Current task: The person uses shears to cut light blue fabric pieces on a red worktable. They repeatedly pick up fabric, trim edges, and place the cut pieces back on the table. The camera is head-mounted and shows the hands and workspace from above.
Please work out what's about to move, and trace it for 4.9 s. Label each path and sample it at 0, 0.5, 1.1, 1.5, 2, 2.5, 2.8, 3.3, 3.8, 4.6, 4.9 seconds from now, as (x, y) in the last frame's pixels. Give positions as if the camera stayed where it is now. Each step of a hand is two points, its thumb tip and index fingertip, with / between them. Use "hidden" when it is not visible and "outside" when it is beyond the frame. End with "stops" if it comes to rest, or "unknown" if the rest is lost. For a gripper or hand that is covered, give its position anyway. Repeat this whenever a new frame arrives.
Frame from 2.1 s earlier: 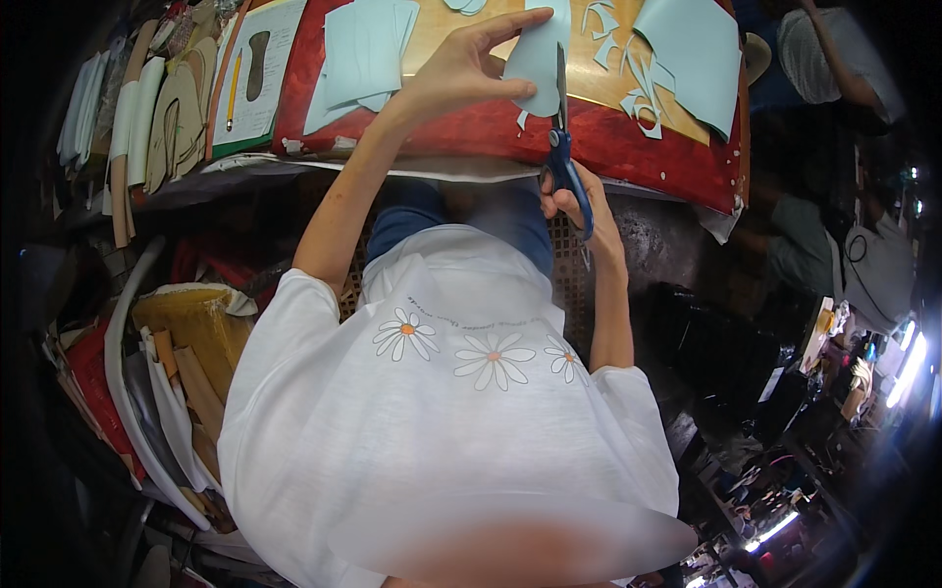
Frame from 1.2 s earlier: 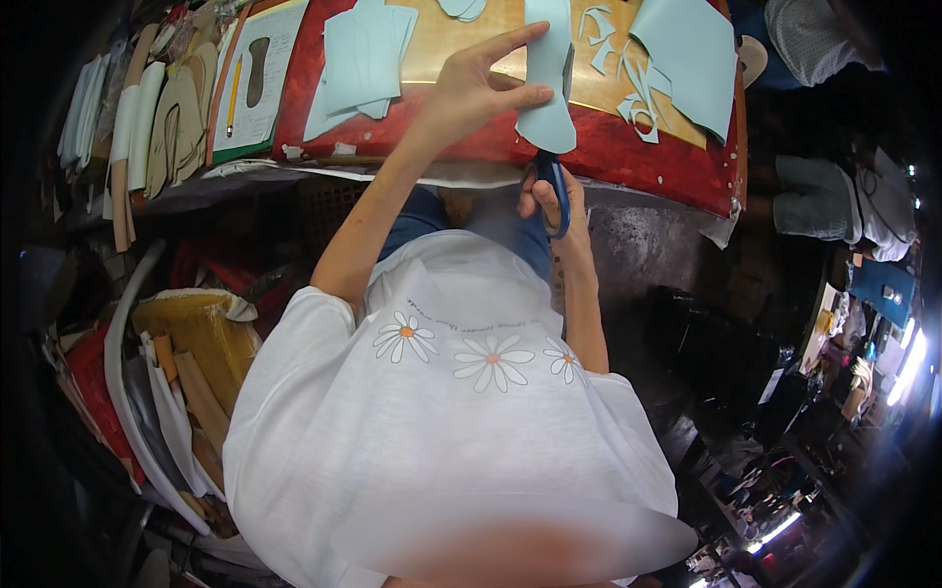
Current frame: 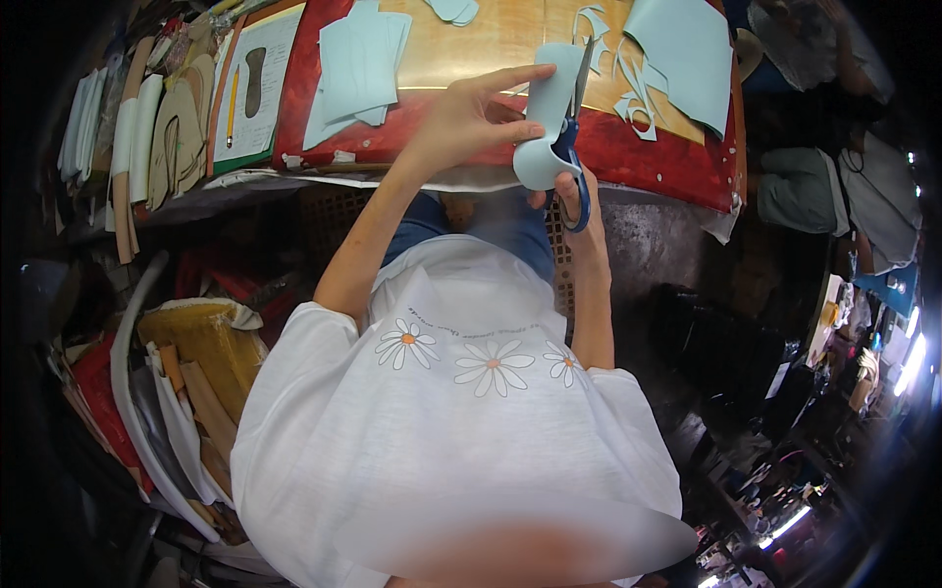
blue-handled shears: (568, 135) (576, 139) (600, 138) (595, 126) (584, 129) (511, 148) (493, 155) (508, 163) (475, 179) (500, 180) (506, 173)
light blue fabric insole: (548, 115) (533, 124) (502, 115) (506, 86) outside outside stops
light blue fabric piece: (359, 63) (359, 63) (359, 63) (359, 63) (359, 63) (359, 63) (359, 63) (359, 63) (374, 68) (486, 86) (489, 91)
left hand: (538, 133)/(545, 72) (524, 144)/(543, 84) (482, 121)/(531, 83) (497, 94)/(539, 65) outside (383, 76)/(330, 66) (361, 70)/(321, 45) (375, 68)/(331, 56) (365, 45)/(349, 12) (481, 92)/(442, 35) (487, 97)/(446, 36)
right hand: (558, 173)/(532, 157) (568, 183)/(558, 181) (597, 184)/(608, 181) (593, 164)/(588, 165) (574, 154)/(563, 171) (507, 182)/(500, 200) (479, 198)/(481, 202) (492, 204)/(494, 207) (454, 235)/(465, 217) (469, 247)/(487, 206) (480, 239)/(492, 212)

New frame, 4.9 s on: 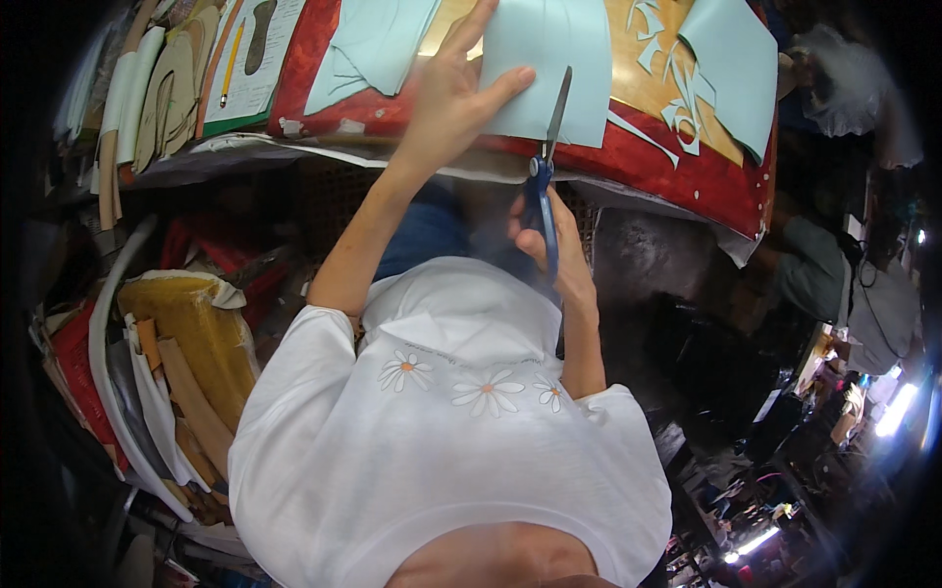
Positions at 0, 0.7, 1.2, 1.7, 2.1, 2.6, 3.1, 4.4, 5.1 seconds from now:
blue-handled shears: (542, 168) (559, 133) (567, 113) (575, 86) (583, 64) (576, 80) (585, 78) (603, 120) (559, 118)
light blue fabric piece: (542, 69) (544, 51) (542, 55) (548, 56) (547, 53) (539, 55) (542, 68) (491, 74) (519, 29)
left hand: (538, 75)/outside (542, 68)/(542, 6) (542, 51)/outside (540, 59)/(537, 1) (545, 57)/(544, 2) (556, 40)/(566, 11) (554, 64)/(563, 32) (497, 76)/(534, 63) (520, 43)/(514, 37)
right hand: (507, 242)/(517, 209) (518, 184)/(525, 157) (537, 157)/(526, 142) (546, 126)/(533, 126) (554, 102)/(549, 100) (567, 136)/(545, 122) (575, 134)/(546, 106) (608, 201)/(607, 172) (536, 189)/(533, 177)

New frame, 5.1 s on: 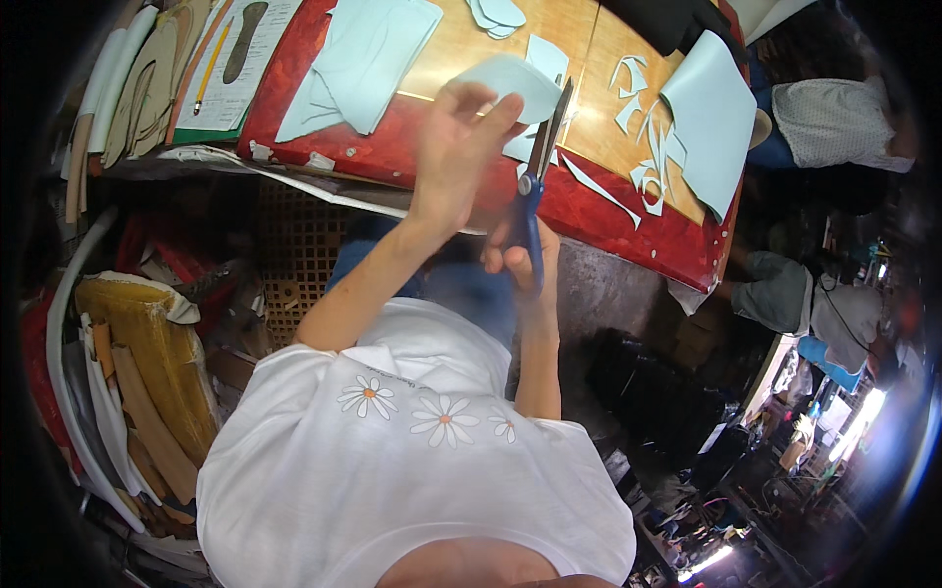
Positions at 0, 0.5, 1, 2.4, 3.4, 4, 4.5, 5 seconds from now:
blue-handled shears: (531, 182) (541, 191) (549, 213) (553, 226) (549, 232) (566, 164) (561, 158) (565, 173)
light blue fabric piece: (508, 88) (521, 89) (516, 95) (546, 116) (551, 138) (532, 125) (529, 130) (519, 131)
left hand: (506, 106)/(501, 96) (541, 140)/(512, 58) (519, 153)/(522, 66) (532, 119)/(547, 68) (549, 132)/(557, 94) (547, 87)/(546, 68) (542, 143)/(552, 115) (530, 147)/(541, 121)
right hand: (500, 256)/(497, 237) (508, 270)/(506, 230) (522, 291)/(530, 266) (517, 258)/(513, 224) (524, 234)/(511, 199) (538, 207)/(520, 201) (544, 228)/(520, 191) (545, 251)/(530, 216)

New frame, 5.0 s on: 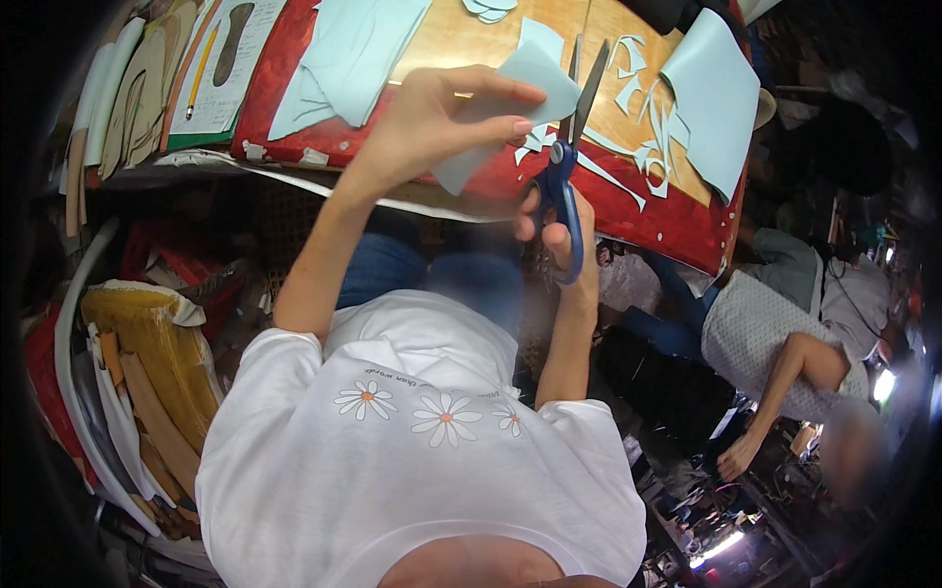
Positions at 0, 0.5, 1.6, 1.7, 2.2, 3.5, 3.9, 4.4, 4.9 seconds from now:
blue-handled shears: (562, 156) (569, 192) (535, 175) (539, 171) (551, 193) (540, 197) (536, 195) (547, 190) (552, 170)
light blue fabric piece: (512, 115) (462, 126) (507, 94) (504, 92) (493, 87) (510, 99) (511, 102) (523, 126) (526, 136)
left hand: (524, 131)/(535, 103) (480, 150)/(501, 130) (536, 131)/(508, 63) (537, 137)/(508, 70) (514, 146)/(503, 49) (524, 145)/(524, 51) (515, 93)/(523, 38) (526, 125)/(533, 68) (523, 139)/(532, 75)
right hand: (545, 237)/(529, 201) (553, 268)/(575, 248) (495, 245)/(501, 215) (503, 248)/(501, 207) (537, 276)/(532, 242) (508, 261)/(513, 233) (496, 253)/(509, 240) (502, 231)/(503, 201) (517, 223)/(509, 193)

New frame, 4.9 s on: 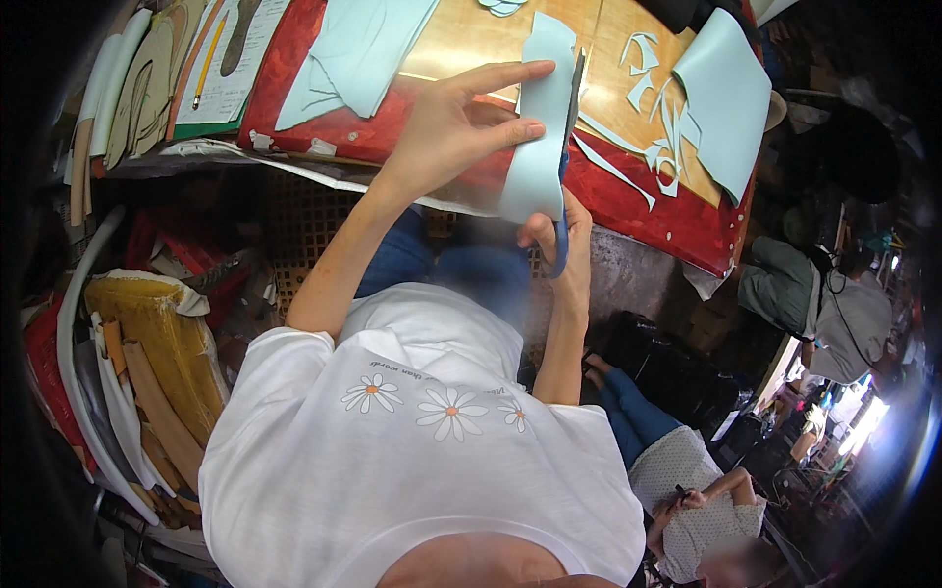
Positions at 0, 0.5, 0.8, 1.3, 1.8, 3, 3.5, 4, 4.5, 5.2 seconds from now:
blue-handled shears: (564, 165) (566, 166) (568, 165) (589, 179) (584, 197) (569, 193) (585, 172) (586, 182) (588, 209) (580, 201)
light blue fabric piece: (540, 129) (562, 133) (575, 131) (506, 4) (538, 8) stops
light blue fabric piece: (551, 32) (551, 32) (551, 32) (551, 32) (581, 88) (607, 88) (601, 98) (599, 107) stops
left hand: (535, 132)/(545, 69) (542, 133)/(550, 71) (548, 137)/(553, 81) outside (563, 96)/(563, 37) (576, 87)/(560, 40) (575, 135)/(537, 65) (578, 147)/(544, 74) (559, 149)/(558, 77) (562, 150)/(557, 77)
right hand: (527, 217)/(519, 187) (539, 219)/(519, 195) (530, 209)/(521, 197) (586, 207)/(555, 225) (582, 219)/(553, 237) (534, 247)/(525, 225) (541, 227)/(539, 198) (537, 238)/(546, 210) (558, 271)/(566, 252) (557, 273)/(546, 238)

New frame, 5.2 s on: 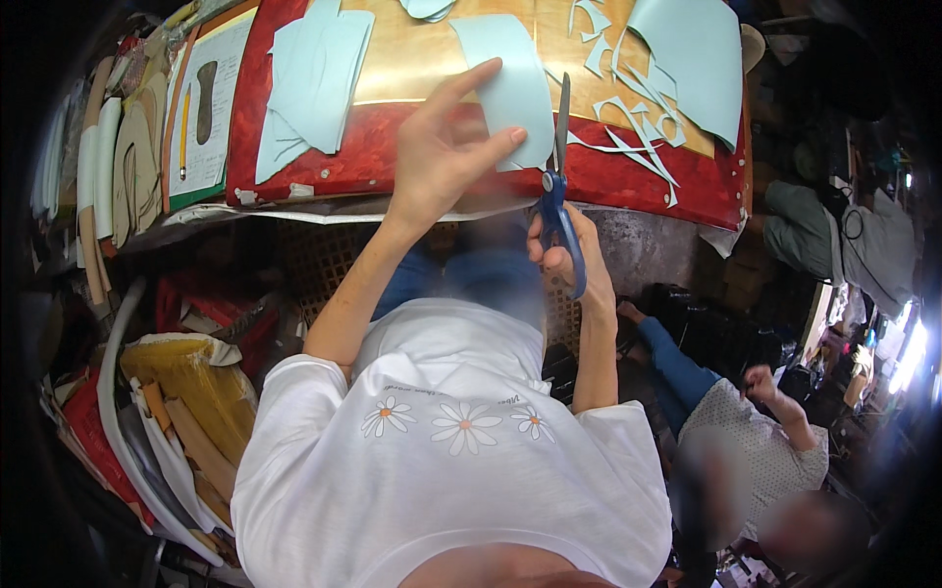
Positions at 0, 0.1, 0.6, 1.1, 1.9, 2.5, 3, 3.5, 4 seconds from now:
blue-handled shears: (555, 184) (554, 184) (556, 190) (556, 190) (551, 195) (566, 192) (569, 172) (571, 172) (577, 193)
light blue fabric piece: (514, 88) (513, 89) (515, 94) (520, 100) (521, 109) (533, 136) (536, 150) (512, 165) (477, 173)
left hand: (517, 138)/(494, 66) (516, 138)/(493, 66) (517, 146)/(498, 70) (511, 126)/(497, 57) (516, 117)/(510, 64) (523, 145)/(521, 88) (526, 163)/(529, 110) (503, 180)/(527, 129) (466, 182)/(505, 144)
right hand: (541, 263)/(534, 229) (542, 264)/(536, 231) (535, 259)/(541, 240) (527, 257)/(535, 239) (517, 243)/(513, 218) (535, 232)/(516, 199) (549, 230)/(526, 190) (567, 244)/(549, 215) (571, 268)/(574, 236)

